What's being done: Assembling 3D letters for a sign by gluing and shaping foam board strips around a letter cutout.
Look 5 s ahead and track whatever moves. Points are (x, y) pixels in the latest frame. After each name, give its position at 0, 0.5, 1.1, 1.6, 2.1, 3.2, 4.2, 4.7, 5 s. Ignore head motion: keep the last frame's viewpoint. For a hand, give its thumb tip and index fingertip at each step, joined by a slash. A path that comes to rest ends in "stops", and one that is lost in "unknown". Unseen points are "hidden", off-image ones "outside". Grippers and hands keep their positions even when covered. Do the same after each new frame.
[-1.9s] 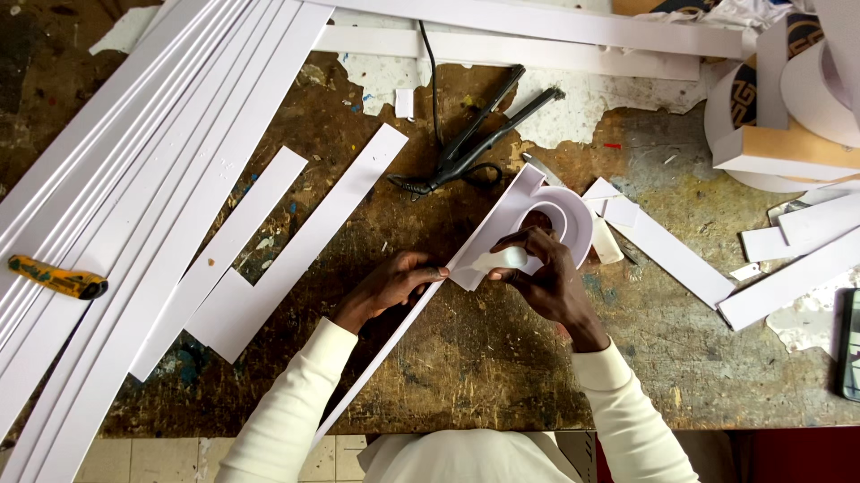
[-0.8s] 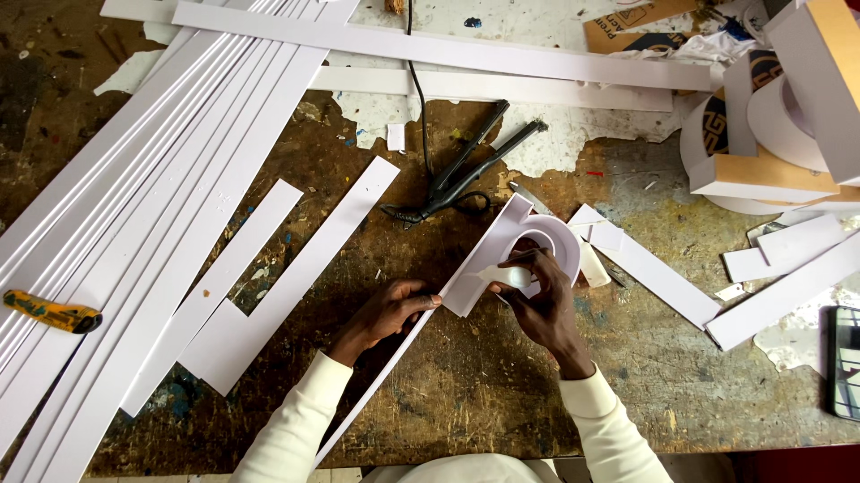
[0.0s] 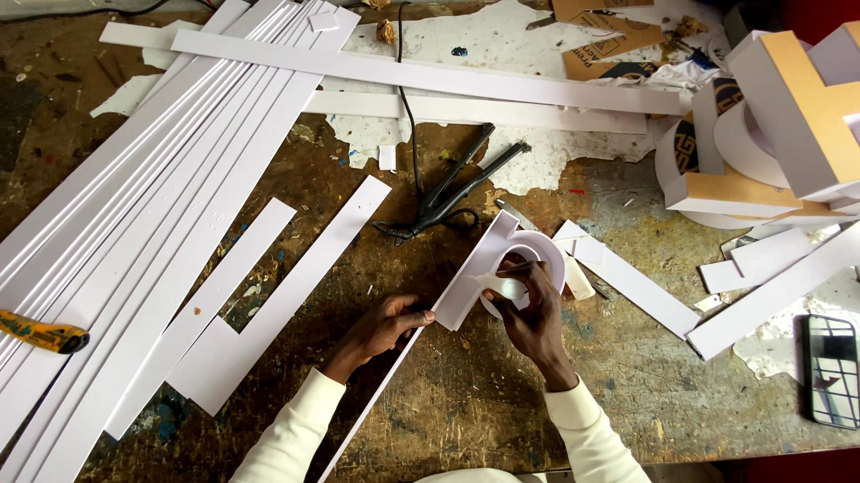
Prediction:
white glue bottle with thin nozzle: (504, 287) (511, 287) (551, 184) (544, 186) stops
small white spray bottle: (576, 278) (576, 278) (576, 278) (581, 280) (609, 257) (597, 242) stops
right hand: (482, 288)/(498, 277) (489, 287)/(504, 274) (536, 196)/(550, 171) (569, 272)/(574, 251) (613, 270)/(609, 237) (592, 237)/(588, 249) (472, 310)/(453, 296) (472, 310)/(455, 294) (469, 312)/(457, 288)

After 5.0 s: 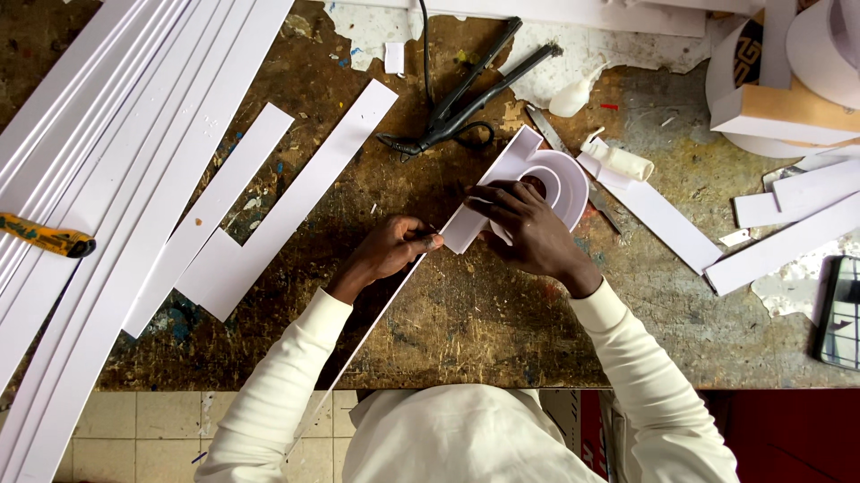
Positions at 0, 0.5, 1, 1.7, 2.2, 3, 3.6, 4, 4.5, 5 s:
white foam letter P with attached side strip: (511, 170) (485, 208) (489, 201) (498, 199) (510, 210) (501, 221) (498, 238) (497, 244) (494, 242) (490, 243)
black corded hair straightener: (476, 91) (476, 91) (476, 91) (481, 81) (514, 74) (498, 162) (472, 185) (475, 199) (461, 194) (453, 195)
left hand: (443, 234)/(437, 235) (448, 230)/(442, 234) (438, 229)/(431, 232) (447, 252)/(444, 227) (417, 211)/(429, 207) (397, 224)/(419, 210) (408, 222)/(430, 195) (414, 222)/(428, 204) (415, 230)/(430, 208) (416, 231)/(429, 208)
right hand: (476, 234)/(464, 207) (489, 195)/(484, 197) (477, 167)/(478, 170) (438, 123)/(449, 94) (491, 106)/(507, 45) (466, 197)/(452, 169) (449, 223)/(439, 173) (455, 224)/(443, 173) (447, 218)/(433, 171) (438, 208)/(427, 171)

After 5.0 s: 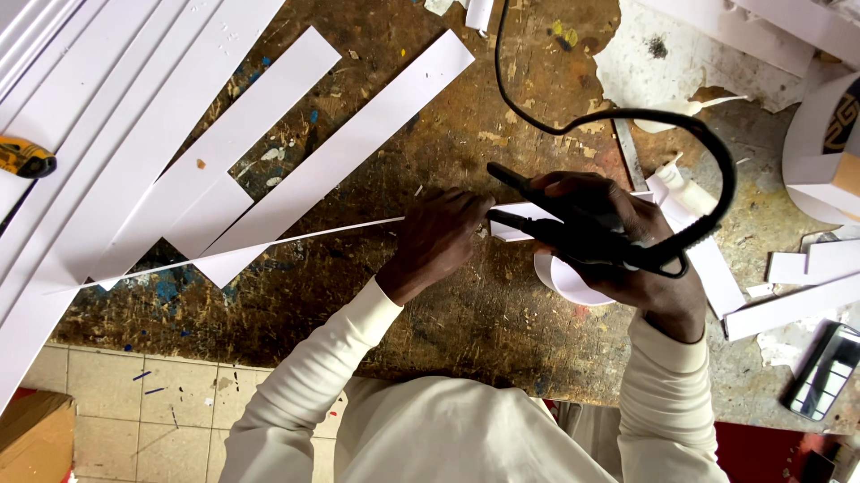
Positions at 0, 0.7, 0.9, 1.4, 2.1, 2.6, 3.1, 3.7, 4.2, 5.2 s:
white foam letter P with attached side strip: (548, 258) (548, 257) (546, 260) (550, 265) (549, 275) (550, 267) (552, 255) (555, 246) stops
black corded hair straightener: (578, 232) (571, 226) (568, 230) (568, 221) (562, 216) (566, 212) (568, 229) (574, 227) (593, 208) (593, 204)
left hand: (464, 224)/(488, 203) (468, 224)/(491, 202) (470, 223)/(491, 203) (486, 215)/(487, 209) (492, 221)/(494, 203) (494, 225)/(491, 212) (490, 224)/(493, 210) (499, 215)/(500, 202) (504, 203)/(503, 193) (489, 203)/(498, 198)
right hand: (546, 238)/(545, 191) (572, 254)/(548, 200) (577, 236)/(541, 215) (548, 238)/(541, 200) (532, 243)/(528, 195) (555, 236)/(529, 188) (531, 243)/(531, 195) (528, 239)/(538, 188) (530, 225)/(558, 172) (531, 227)/(559, 170)

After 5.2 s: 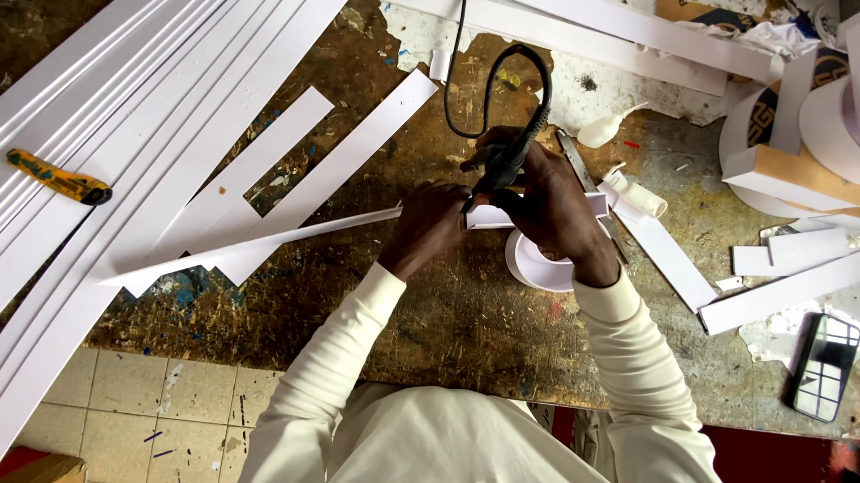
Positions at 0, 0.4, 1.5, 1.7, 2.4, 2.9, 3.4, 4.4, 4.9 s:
white foam letter P with attached side strip: (521, 241) (520, 239) (520, 240) (521, 238) (522, 239) (523, 237) (522, 237) (524, 238) (537, 218)
black corded hair straightener: (500, 166) (496, 164) (500, 166) (500, 160) (497, 166) (501, 167) (502, 168) (504, 168) (493, 135)
right hand: (466, 200)/(476, 148) (471, 196)/(482, 140) (473, 190)/(486, 135) (475, 194)/(481, 137) (480, 199)/(484, 138) (481, 200)/(482, 142) (480, 194)/(479, 139) (476, 192)/(488, 132) (516, 154)/(492, 130)

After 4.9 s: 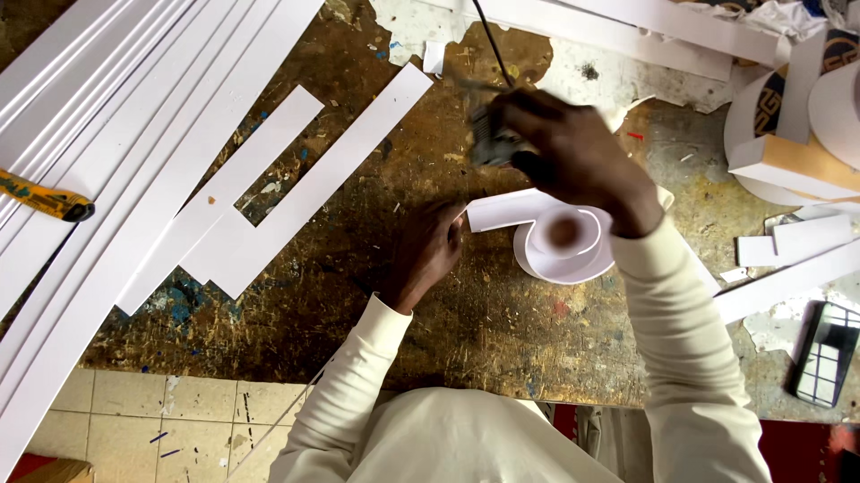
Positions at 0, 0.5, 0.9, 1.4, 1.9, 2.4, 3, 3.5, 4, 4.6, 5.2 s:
white foam letter P with attached side strip: (542, 219) (539, 216) (548, 213) (546, 214) (533, 242) (518, 250) (507, 232) (504, 226) (501, 225) stops
black corded hair straightener: (494, 134) (521, 134) (499, 98) (516, 92) stops
left hand: (458, 226)/(469, 209) (454, 227)/(472, 204) (456, 228)/(480, 193) (456, 231)/(481, 194) (467, 217)/(475, 209) (463, 216)/(463, 214) (470, 216)/(467, 215) (473, 197)/(473, 201) (466, 206)/(475, 200) stops
right hand: (521, 157)/(495, 133) (506, 145)/(490, 108) (504, 137)/(471, 55) (505, 122)/(463, 111) (514, 202)/(507, 197) (512, 202)/(500, 198) (500, 198)/(487, 181) (497, 207)/(491, 190) (483, 191)/(471, 183) stops

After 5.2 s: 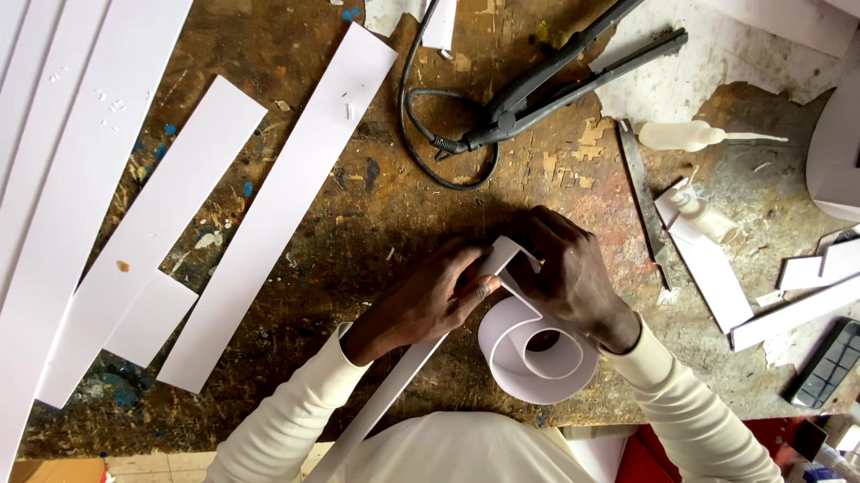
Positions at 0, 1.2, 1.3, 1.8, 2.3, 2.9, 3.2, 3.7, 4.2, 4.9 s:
white foam letter P with attached side strip: (531, 313) (543, 303) (542, 301) (551, 318) (549, 341) (546, 337) (537, 333) (539, 336) (538, 330) (546, 326)
white glue bottle with thin nozzle: (679, 136) (687, 134) (689, 125) (605, 317) (572, 311) (563, 314) (565, 313) (567, 315) (568, 315) (603, 317)
left hand: (491, 279)/(495, 253) (488, 269)/(459, 226) (488, 268)/(458, 222) (513, 288)/(477, 253) (516, 294)/(501, 282) (510, 312)/(499, 261) (509, 309)/(495, 257) (521, 309)/(508, 260) (514, 308)/(502, 272) (509, 314)/(485, 269)
right hand: (505, 250)/(500, 236) (670, 159)/(754, 125) (668, 151)/(694, 130) (583, 340)/(622, 321) (554, 330)/(582, 314) (551, 322)/(575, 309) (552, 323)/(576, 310) (555, 326)/(575, 310) (555, 325)/(574, 306) (612, 335)/(616, 309)

